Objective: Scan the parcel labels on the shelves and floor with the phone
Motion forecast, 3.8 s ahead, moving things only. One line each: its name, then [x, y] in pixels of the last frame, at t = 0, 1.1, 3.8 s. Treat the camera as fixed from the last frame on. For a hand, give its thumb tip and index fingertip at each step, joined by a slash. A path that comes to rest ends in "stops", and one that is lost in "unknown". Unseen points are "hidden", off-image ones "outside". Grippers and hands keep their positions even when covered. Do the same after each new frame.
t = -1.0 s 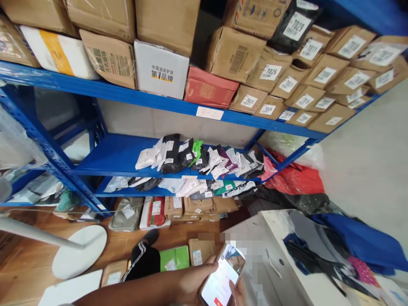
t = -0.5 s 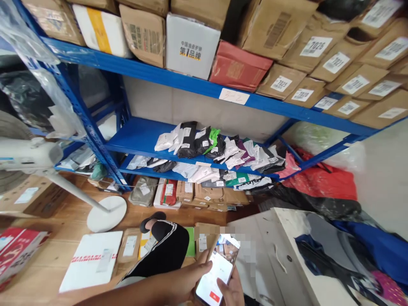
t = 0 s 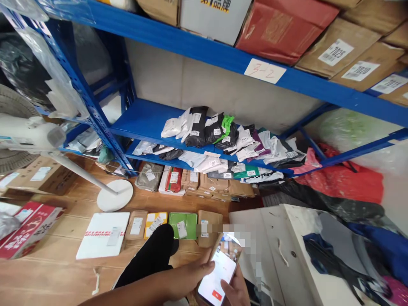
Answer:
black smartphone: [220, 270] outside outside
left hand: [214, 261]/[223, 251] outside outside
right hand: [219, 272]/[221, 254] outside outside

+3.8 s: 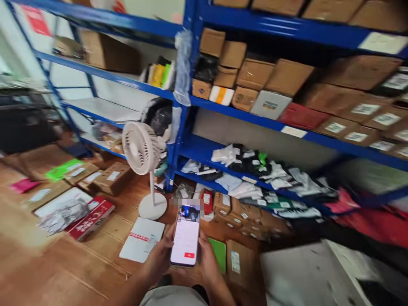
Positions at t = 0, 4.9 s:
left hand: [175, 245]/[185, 219] [204, 263]/[208, 255]

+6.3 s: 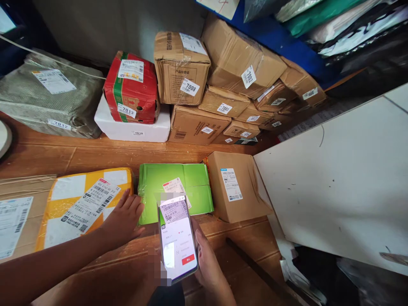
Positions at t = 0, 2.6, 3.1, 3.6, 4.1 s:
black smartphone: [177, 238] [62, 305] outside outside outside
left hand: [144, 221]/[141, 208] [63, 243]/[69, 205] [45, 230]/[65, 206] [50, 236]/[67, 207] [48, 237]/[62, 209]
right hand: [197, 230]/[186, 217] outside/[74, 280] outside outside outside/[46, 242]

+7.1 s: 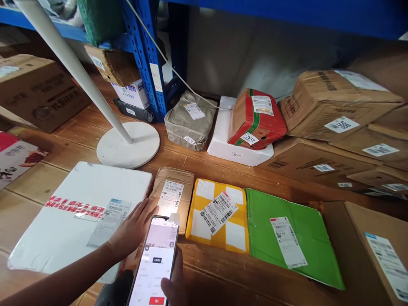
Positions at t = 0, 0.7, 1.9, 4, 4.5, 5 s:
black smartphone: [155, 263] [147, 245] [147, 234] [72, 257] [65, 253] [110, 236]
left hand: [148, 221]/[157, 208] [134, 235]/[135, 215] [134, 232]/[135, 215] unknown
right hand: [165, 278]/[167, 244] [166, 241]/[164, 225] [140, 259]/[156, 218] [85, 245]/[105, 222] [58, 269]/[90, 225] [99, 255]/[124, 216]

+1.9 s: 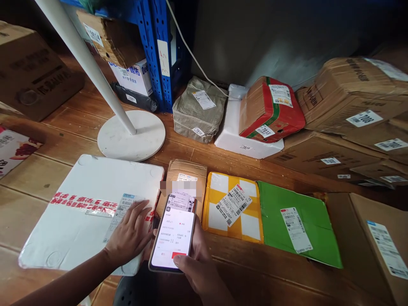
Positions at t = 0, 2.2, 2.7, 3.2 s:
black smartphone: [174, 232] [97, 258] [92, 256] [135, 235]
right hand: [175, 259]/[179, 214] [112, 247]/[123, 220] [92, 276]/[111, 224] [130, 257]/[144, 213]

